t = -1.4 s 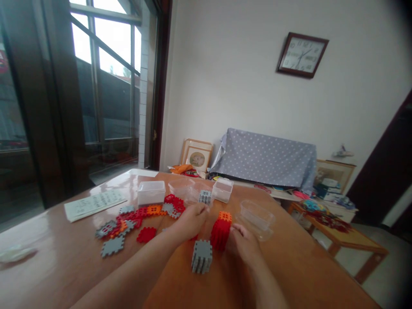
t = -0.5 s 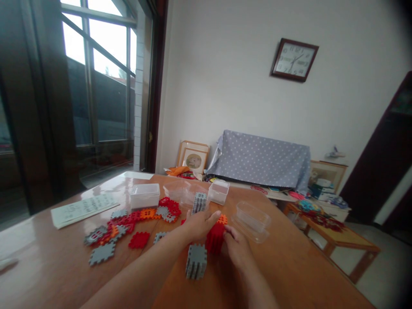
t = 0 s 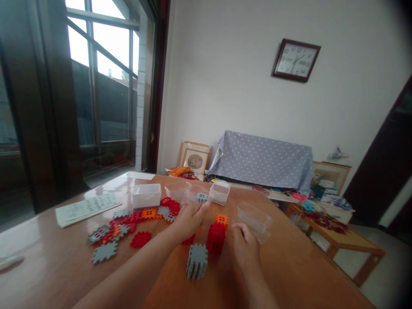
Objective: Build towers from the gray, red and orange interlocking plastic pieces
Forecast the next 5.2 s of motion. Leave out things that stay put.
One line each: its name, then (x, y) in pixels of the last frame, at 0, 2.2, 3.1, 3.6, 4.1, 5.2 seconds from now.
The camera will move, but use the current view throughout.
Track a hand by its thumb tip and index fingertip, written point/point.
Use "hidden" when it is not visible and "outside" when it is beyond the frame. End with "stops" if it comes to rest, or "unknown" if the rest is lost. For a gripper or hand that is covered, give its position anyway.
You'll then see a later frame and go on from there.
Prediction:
orange window-grid piece: (149, 213) (149, 213) (149, 213) (149, 213) hidden (192, 238)
red toothed square piece: hidden (162, 242) (161, 253) stops
right hand: (234, 225)/(230, 231) (189, 261)/(191, 279) unknown

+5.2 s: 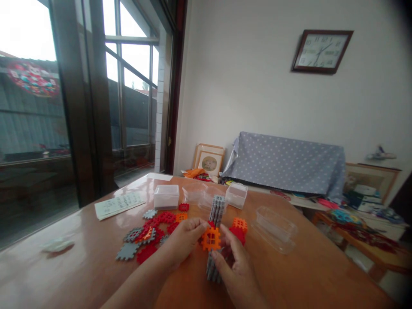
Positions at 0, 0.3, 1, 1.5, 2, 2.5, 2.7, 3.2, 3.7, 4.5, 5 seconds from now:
orange window-grid piece: (212, 239) (208, 244) (213, 241) (250, 216) (242, 219) (241, 219) stops
left hand: (212, 223)/(210, 234) (208, 226)/(210, 237) (206, 224)/(212, 232) (201, 219)/(202, 228) (201, 219)/(200, 228) (201, 219)/(200, 228) (201, 218)/(199, 228) (199, 217)/(197, 226) (176, 207)/(176, 209) (182, 230)/(179, 224) (178, 228)/(177, 227)
right hand: (217, 253)/(221, 229) (215, 258)/(217, 232) (219, 254)/(223, 232) (253, 223)/(256, 214) (245, 224)/(246, 217) (244, 225)/(247, 218) (244, 226)/(245, 218) (251, 220)/(250, 216) (255, 216)/(252, 224) (247, 231)/(245, 240) (247, 231)/(246, 241)

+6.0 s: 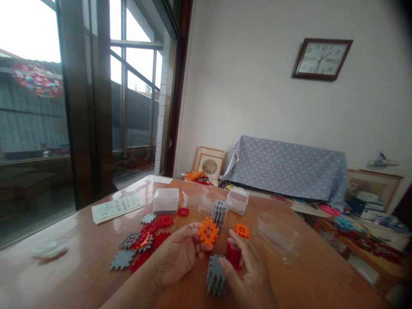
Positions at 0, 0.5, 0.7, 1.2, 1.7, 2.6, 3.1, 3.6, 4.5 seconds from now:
orange window-grid piece: (208, 232) (219, 247) (216, 243) (218, 242) (218, 242) (247, 224) (243, 225) (242, 227) (242, 229)
left hand: (199, 228)/(203, 229) (212, 243)/(215, 246) (213, 246)/(213, 246) (215, 243)/(216, 247) (215, 243)/(215, 247) (196, 222)/(196, 226) (194, 221)/(194, 226) (195, 222)/(193, 226) (172, 213)/(171, 216)
right hand: (225, 260)/(230, 235) (223, 262)/(227, 236) (224, 262)/(230, 233) (226, 256)/(229, 237) (226, 258)/(228, 238) (252, 229)/(252, 225) (247, 231)/(247, 226) (247, 232)/(248, 226) (232, 252)/(237, 271)

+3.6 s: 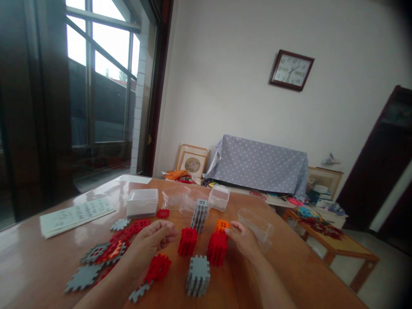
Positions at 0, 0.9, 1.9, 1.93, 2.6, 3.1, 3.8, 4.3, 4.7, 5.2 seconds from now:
orange window-grid piece: hidden hidden (161, 267) (162, 262) (164, 251) (172, 237) (199, 251) (196, 253) (197, 247) (197, 247)
left hand: (174, 225)/(173, 230) (149, 218)/(147, 221) (162, 269)/(164, 247) (163, 271)/(165, 249) (160, 251)/(157, 260) (168, 230)/(165, 238) (194, 255)/(189, 249) (192, 247)/(187, 250) stops
right hand: (228, 230)/(229, 223) (213, 252)/(218, 271) (216, 253)/(217, 270) (216, 254)/(217, 271) (213, 255)/(216, 274) (210, 257)/(215, 278) (202, 261)/(199, 272) (205, 257)/(206, 242) (200, 266)/(207, 239) (202, 263)/(208, 238)

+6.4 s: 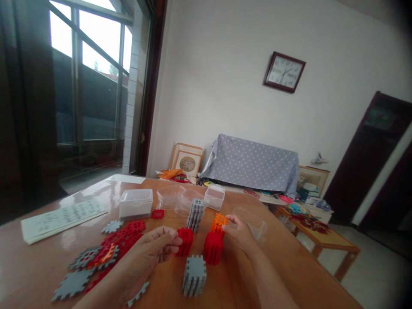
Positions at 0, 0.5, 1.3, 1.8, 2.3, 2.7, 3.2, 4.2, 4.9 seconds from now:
red window-grid piece: hidden hidden hidden hidden hidden (152, 229) (184, 242) (204, 263) (181, 227)
left hand: (178, 232)/(177, 240) (177, 230)/(176, 239) (147, 214)/(146, 218) (145, 230)/(143, 230) unknown
right hand: (225, 225)/(225, 219) (224, 228)/(224, 221) (230, 216)/(228, 214) (219, 241)/(218, 255) (215, 247)/(214, 259) (213, 248)/(213, 262) (199, 262)/(196, 263) (213, 248)/(215, 265) (219, 240)/(213, 252)

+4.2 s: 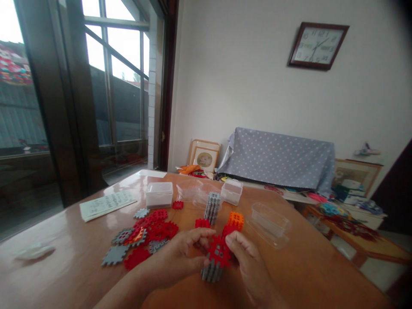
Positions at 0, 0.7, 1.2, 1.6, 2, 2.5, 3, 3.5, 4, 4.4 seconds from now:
red window-grid piece: (219, 251) (198, 216) (203, 221) stops
left hand: (209, 262)/(217, 234) (193, 227)/(194, 212) (196, 229)/(199, 217) (196, 230)/(199, 217) (197, 234)/(201, 218) (194, 230)/(195, 215) (158, 217)/(160, 211) (168, 231)/(164, 228) (164, 226)/(163, 230) (167, 236)/(164, 229)
right hand: (228, 238)/(230, 255) (234, 232)/(228, 242) (237, 232)/(231, 243) (237, 232)/(232, 246) (237, 232)/(231, 245) (237, 232)/(230, 242) (234, 235)/(229, 244) (234, 237)/(230, 242) (233, 239)/(229, 246) (237, 235)/(233, 245)

